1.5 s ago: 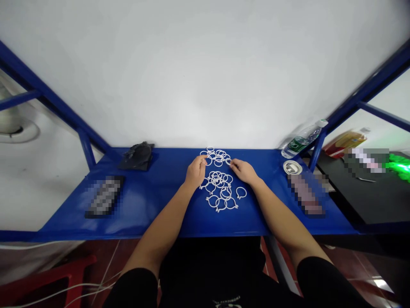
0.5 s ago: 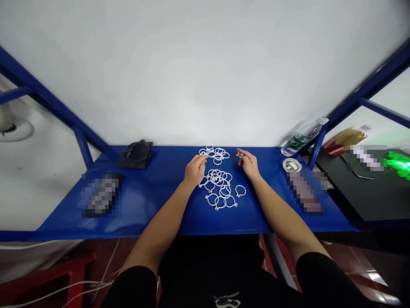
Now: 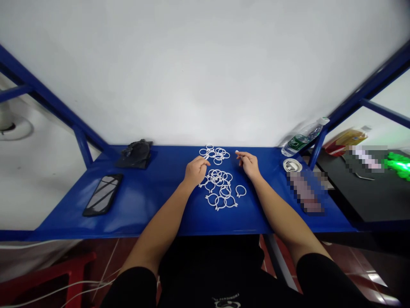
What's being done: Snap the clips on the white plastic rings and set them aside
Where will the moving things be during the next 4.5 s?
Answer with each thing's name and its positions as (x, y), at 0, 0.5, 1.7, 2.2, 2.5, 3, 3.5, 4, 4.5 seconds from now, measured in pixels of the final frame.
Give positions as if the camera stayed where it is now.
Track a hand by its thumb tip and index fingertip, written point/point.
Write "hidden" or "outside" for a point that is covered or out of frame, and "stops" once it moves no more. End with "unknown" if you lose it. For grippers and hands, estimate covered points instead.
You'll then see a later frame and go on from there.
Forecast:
white plastic ring: (206, 158) (209, 163) (213, 173) hidden hidden hidden hidden hidden hidden
white plastic ring: (238, 154) (233, 159) (221, 164) (217, 168) (215, 168) hidden hidden hidden hidden
white plastic ring: hidden hidden hidden hidden hidden (207, 160) (206, 162) (205, 162) (198, 158)
white plastic ring: hidden hidden hidden hidden hidden hidden (221, 161) (221, 159) (236, 158)
left hand: (202, 164)/(209, 166) (204, 165)/(211, 162) (219, 173)/(221, 172) (215, 172)/(218, 164) (215, 173)/(217, 166) (206, 162)/(209, 156) (205, 163)/(212, 162) (210, 163)/(208, 162) (202, 157)/(201, 156)
right hand: (242, 157)/(235, 155) (237, 162)/(232, 152) (225, 168)/(221, 166) (220, 172)/(218, 172) (219, 173)/(216, 172) (219, 172)/(215, 168) (220, 170)/(216, 169) (224, 165)/(219, 161) (237, 153)/(238, 152)

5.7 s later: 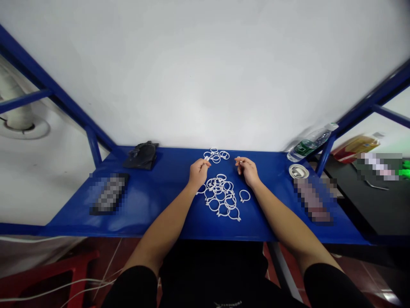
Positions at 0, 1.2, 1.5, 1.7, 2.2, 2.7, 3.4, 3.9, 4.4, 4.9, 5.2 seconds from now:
white plastic ring: (206, 161) (210, 167) (213, 171) (214, 174) hidden hidden hidden hidden hidden hidden hidden
white plastic ring: (238, 162) (225, 171) (225, 171) (225, 171) (225, 171) (225, 171) (225, 171) (225, 171) (225, 171) hidden hidden
white plastic ring: hidden (226, 155) (226, 155) (225, 154) (238, 156) (246, 160) (242, 162) (242, 159) (241, 161) (231, 170) hidden
white plastic ring: hidden hidden hidden hidden (208, 158) (208, 158) (206, 157) (205, 158) (214, 169) (213, 168) hidden
left hand: (204, 165)/(210, 165) (213, 165)/(216, 163) (218, 171)/(220, 169) (217, 172)/(222, 169) (211, 162)/(216, 159) (211, 162)/(212, 156) (208, 162)/(213, 159) (203, 163)/(211, 163) (212, 170)/(219, 166) (215, 166)/(217, 163) (215, 167)/(218, 162)
right hand: (240, 162)/(236, 159) (234, 167)/(230, 164) (228, 161)/(225, 155) (226, 159)/(223, 152) (238, 158)/(234, 154) (247, 157)/(246, 155) (245, 160)/(244, 158) (243, 163)/(242, 160) (241, 164)/(242, 162) (236, 169)/(230, 165) (234, 169)/(226, 164)

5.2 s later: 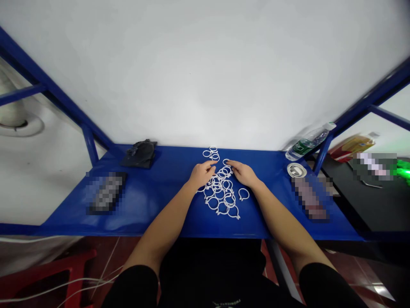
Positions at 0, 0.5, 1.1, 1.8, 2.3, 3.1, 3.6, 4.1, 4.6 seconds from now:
white plastic ring: (227, 162) (229, 164) (231, 167) (232, 168) stops
white plastic ring: hidden (213, 158) (206, 161) (208, 163) (207, 160) (200, 159) (202, 159) (210, 160) (211, 166)
left hand: (214, 166)/(218, 161) (218, 165)/(218, 158) (207, 162)/(210, 159) (210, 162)/(211, 162) (207, 156)/(207, 157) (201, 154)/(201, 152) (200, 158)/(203, 156) (203, 162)/(204, 160) (213, 165)/(214, 162)

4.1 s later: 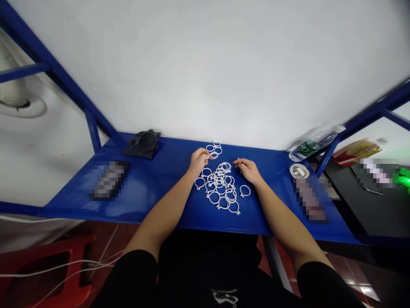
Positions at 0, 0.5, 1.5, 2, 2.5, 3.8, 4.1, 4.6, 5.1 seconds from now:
white plastic ring: (238, 163) (237, 163) (238, 158) (236, 159) (236, 162) (237, 173) stops
left hand: (206, 157)/(208, 155) (216, 161)/(217, 158) (220, 161)/(216, 156) (213, 159)/(214, 155) (211, 158)/(213, 160) (215, 163)/(215, 164) (213, 163)/(216, 163) (211, 156)/(215, 154) (207, 155)/(215, 154)
right hand: (239, 165)/(233, 163) (239, 165)/(232, 161) (240, 164)/(231, 160) (239, 166)/(229, 163) (235, 166)/(233, 156) (240, 163)/(238, 158) (246, 162)/(243, 160) (238, 162)/(237, 160) (242, 160)/(239, 159)

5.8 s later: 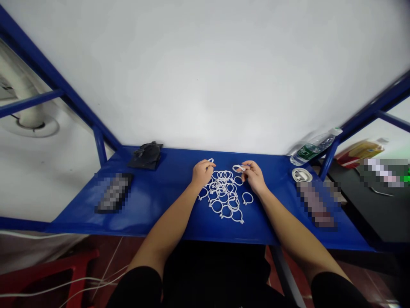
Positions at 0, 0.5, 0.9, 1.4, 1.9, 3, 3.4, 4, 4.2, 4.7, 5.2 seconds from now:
white plastic ring: (238, 169) (241, 168) (242, 171) (247, 169) (247, 167) (246, 167) (243, 166) hidden hidden hidden hidden
pile of white plastic rings: (224, 194) (224, 194) (224, 194) (224, 194) (224, 194) (224, 194) (224, 194) (223, 192) (223, 192) (221, 185) (223, 185)
left hand: (208, 166)/(216, 167) (208, 167)/(215, 171) (211, 167)/(215, 159) (212, 168)/(215, 165) (215, 169)/(214, 163) (217, 171)/(215, 164) (217, 171)/(216, 165) (218, 169)/(216, 165) (217, 168)/(218, 163) (221, 172)/(220, 165) (223, 202)/(223, 170)
right hand: (243, 169)/(241, 165) (243, 167)/(239, 164) (239, 170)/(239, 170) (247, 165)/(244, 166) (246, 166)/(246, 166) (248, 169)/(243, 170) (245, 170)/(242, 163) (226, 204)/(222, 172) (219, 213)/(213, 180) (224, 204)/(220, 173) (228, 210)/(222, 176)

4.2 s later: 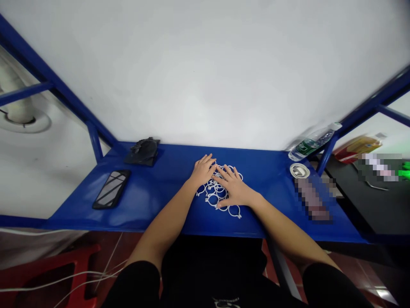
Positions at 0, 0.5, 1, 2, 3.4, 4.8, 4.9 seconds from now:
pile of white plastic rings: (222, 187) (220, 181) (222, 180) (224, 173) (226, 171) (221, 169) (220, 169)
left hand: (215, 164)/(216, 159) (219, 167)/(219, 161) (222, 197)/(222, 166) (224, 166)/(225, 164) (229, 185)/(222, 162) (222, 170)/(214, 156) (221, 171)/(215, 157)
right hand: (218, 208)/(212, 175) (223, 200)/(219, 169) (227, 205)/(220, 172) (222, 182)/(222, 160) (227, 178)/(228, 159) (224, 190)/(226, 163) (223, 188)/(223, 161)

